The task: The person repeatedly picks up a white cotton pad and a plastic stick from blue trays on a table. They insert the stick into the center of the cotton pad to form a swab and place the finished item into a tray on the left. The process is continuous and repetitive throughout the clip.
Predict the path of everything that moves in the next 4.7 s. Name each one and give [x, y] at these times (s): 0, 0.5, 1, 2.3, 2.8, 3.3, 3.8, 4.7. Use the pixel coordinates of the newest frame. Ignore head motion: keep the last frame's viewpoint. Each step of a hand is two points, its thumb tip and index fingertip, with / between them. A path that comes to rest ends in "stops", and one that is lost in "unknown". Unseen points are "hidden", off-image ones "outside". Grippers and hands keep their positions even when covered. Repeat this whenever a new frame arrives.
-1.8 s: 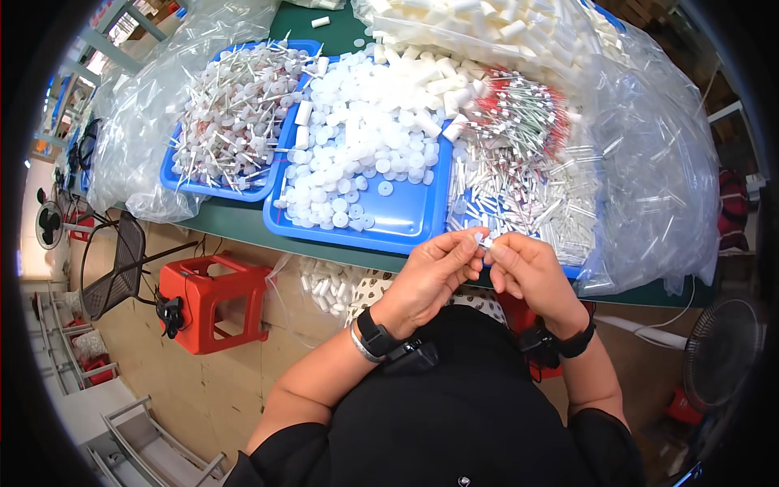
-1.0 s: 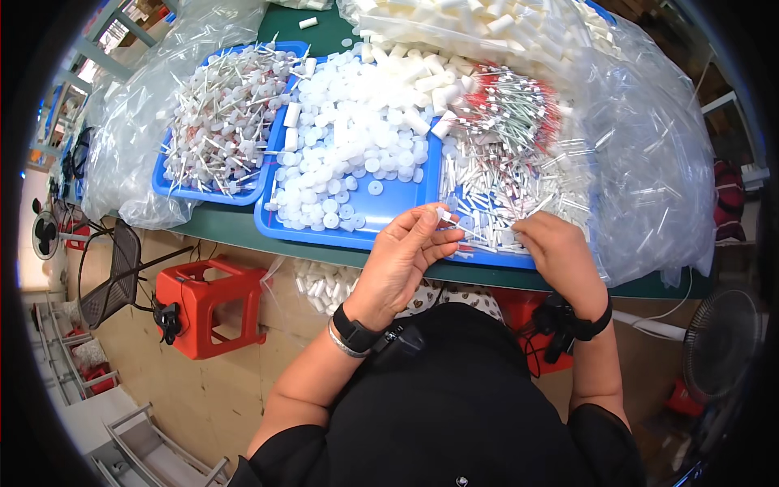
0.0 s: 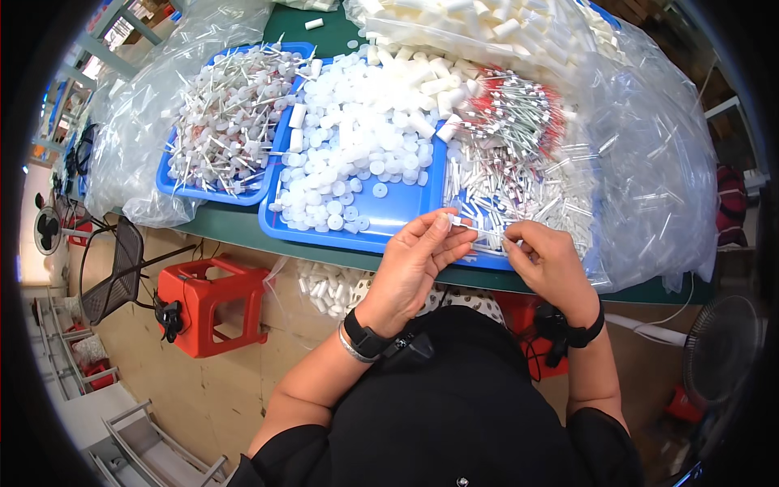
translucent white disc: [453, 219] [470, 234] hidden hidden hidden hidden hidden hidden
thin wire stick with white head: [465, 224] [479, 239] hidden hidden hidden hidden hidden hidden
translucent white disc: hidden hidden hidden [453, 223] [465, 233] [462, 234] [475, 243] [446, 231]
thin wire stick with white head: hidden hidden hidden [518, 230] [502, 234] [501, 239] [483, 243] [464, 246]
left hand: [442, 218]/[456, 212] [463, 236]/[475, 226] [209, 114]/[231, 102] [449, 222]/[457, 210] [446, 223]/[473, 230] [446, 226]/[469, 229] [463, 240]/[480, 238] [441, 230]/[448, 239]
right hand: [513, 247]/[511, 240] [497, 246]/[492, 249] [511, 217]/[509, 215] [529, 231]/[528, 223] [510, 237]/[508, 228] [505, 244]/[502, 235] [491, 257]/[489, 250] [528, 231]/[524, 228]

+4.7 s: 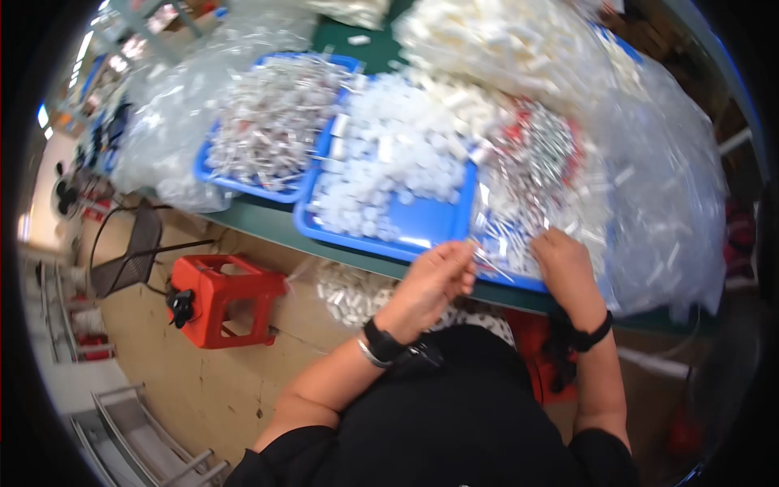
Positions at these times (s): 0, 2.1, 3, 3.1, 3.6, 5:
translucent white disc: [471, 246] hidden [496, 228] [498, 230] [511, 254] hidden
thin wire stick with white head: [487, 262] hidden [506, 234] [508, 237] [515, 258] hidden
thin white plastic tube: hidden hidden [529, 247] [530, 249] [519, 261] hidden
left hand: [466, 245]/[472, 254] [465, 212]/[479, 220] [484, 224]/[494, 224] [488, 227]/[496, 225] [504, 256]/[512, 248] [417, 229]/[414, 223]
right hand: [545, 255]/[541, 252] [548, 222]/[543, 213] [536, 258]/[535, 249] [536, 260]/[535, 252] [526, 262]/[513, 263] [531, 225]/[536, 226]

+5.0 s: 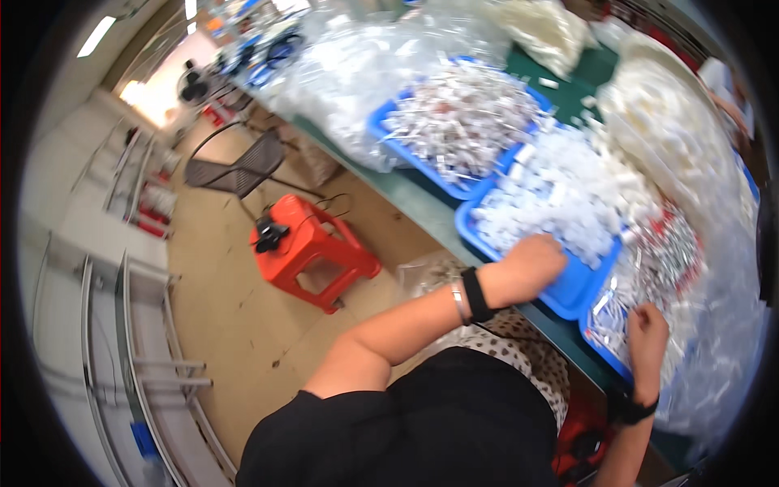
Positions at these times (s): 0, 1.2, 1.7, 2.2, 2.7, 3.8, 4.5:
translucent white disc: hidden [607, 315] [603, 307] [603, 308] [602, 310] [608, 325] [613, 295]
thin wire stick with white head: hidden [613, 324] [621, 331] [627, 328] [629, 328] [612, 330] [619, 309]
left hand: [549, 277]/[549, 270] [603, 302]/[614, 306] [600, 293]/[609, 297] [602, 298]/[608, 298] [603, 301]/[609, 303] [606, 319]/[614, 323] [612, 289]/[616, 300]
right hand: [635, 314]/[637, 317] [620, 332]/[617, 328] [625, 341]/[629, 337] [631, 342]/[636, 335] [633, 341]/[640, 332] [615, 339]/[613, 332] [632, 339]/[633, 332]

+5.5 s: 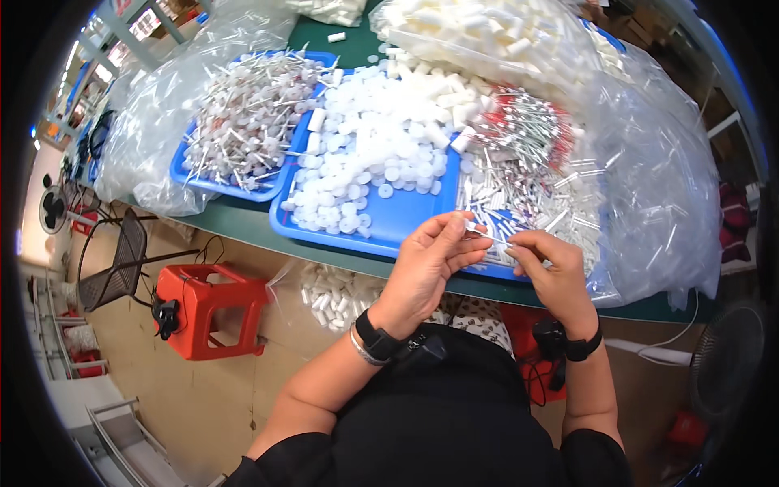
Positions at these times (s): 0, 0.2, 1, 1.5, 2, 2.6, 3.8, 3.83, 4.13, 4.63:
thin wire stick with white head: hidden hidden hidden hidden hidden [523, 224] [531, 229] [532, 228] [525, 235] [509, 256]
left hand: [455, 218]/[470, 216] [457, 218]/[471, 218] [382, 156]/[396, 149] [358, 157]/[359, 141] [419, 225]/[423, 201] [421, 215]/[430, 198] [397, 189]/[406, 170] [392, 182]/[400, 162] [399, 186]/[398, 174] [453, 237]/[467, 237]
right hand: [515, 252]/[513, 245] [514, 253]/[514, 244] [515, 244]/[514, 222] [552, 227]/[553, 215] [534, 233]/[537, 235] [531, 236]/[534, 230] [540, 236]/[537, 233] [541, 235]/[538, 233] [527, 243]/[529, 237] [520, 264]/[524, 259]

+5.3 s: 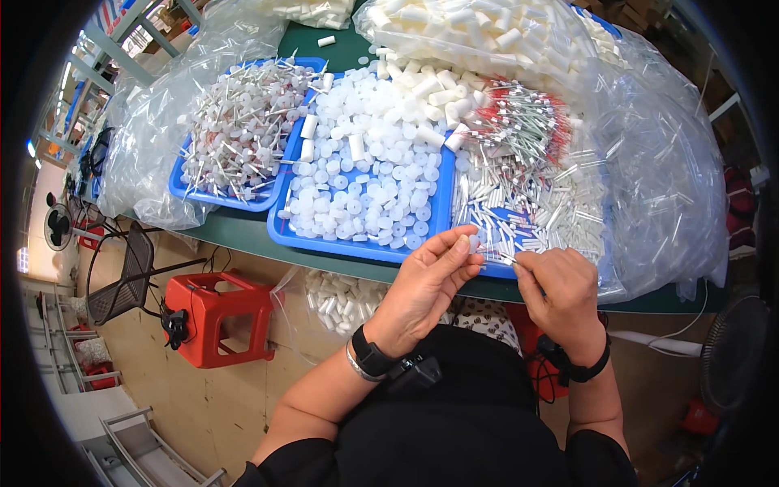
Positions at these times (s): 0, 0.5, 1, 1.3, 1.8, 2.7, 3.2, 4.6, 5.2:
translucent white disc: [472, 243] [476, 249] [489, 258] [491, 259] [452, 225] [461, 228] [487, 246] hidden hidden
thin wire stick with white head: [506, 259] [509, 259] [497, 264] [497, 262] [465, 231] [472, 233] [493, 249] hidden hidden
left hand: [460, 239]/[474, 232] [469, 246]/[479, 234] [481, 257]/[492, 248] [484, 265]/[496, 254] [443, 222]/[457, 224] [450, 225]/[460, 222] [479, 250]/[486, 240] [409, 228]/[409, 215] [462, 242]/[474, 229]
right hand: [522, 268]/[525, 260] [522, 267]/[526, 262] [508, 271]/[512, 266] [506, 264]/[495, 275] [533, 248]/[536, 247] [517, 253]/[518, 246] [506, 256]/[500, 257] [525, 229]/[523, 230] [533, 220]/[527, 213]

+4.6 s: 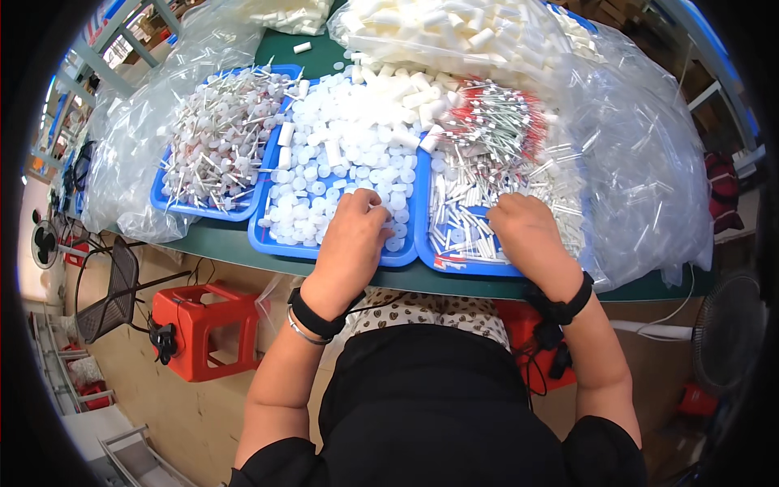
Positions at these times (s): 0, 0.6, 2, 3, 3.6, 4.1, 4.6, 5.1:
translucent white disc: hidden [452, 241] [466, 246] [468, 242] [462, 246] [440, 229] [441, 228] [433, 221]
thin wire stick with white head: hidden [507, 216] [496, 234] [480, 247] [468, 248] [448, 241] [452, 237] [447, 228]
left hand: [387, 231]/[386, 218] [439, 242]/[451, 228] [448, 239]/[466, 235] [456, 245]/[465, 233] [455, 248]/[470, 244] [431, 229]/[443, 225] [429, 226]/[444, 223] [422, 220]/[435, 214]
right hand: [503, 226]/[501, 227] [509, 216]/[503, 210] [493, 241]/[495, 233] [490, 252]/[489, 245] [476, 256]/[478, 251] [503, 227]/[500, 221] [499, 235]/[499, 236] [488, 244]/[489, 235]

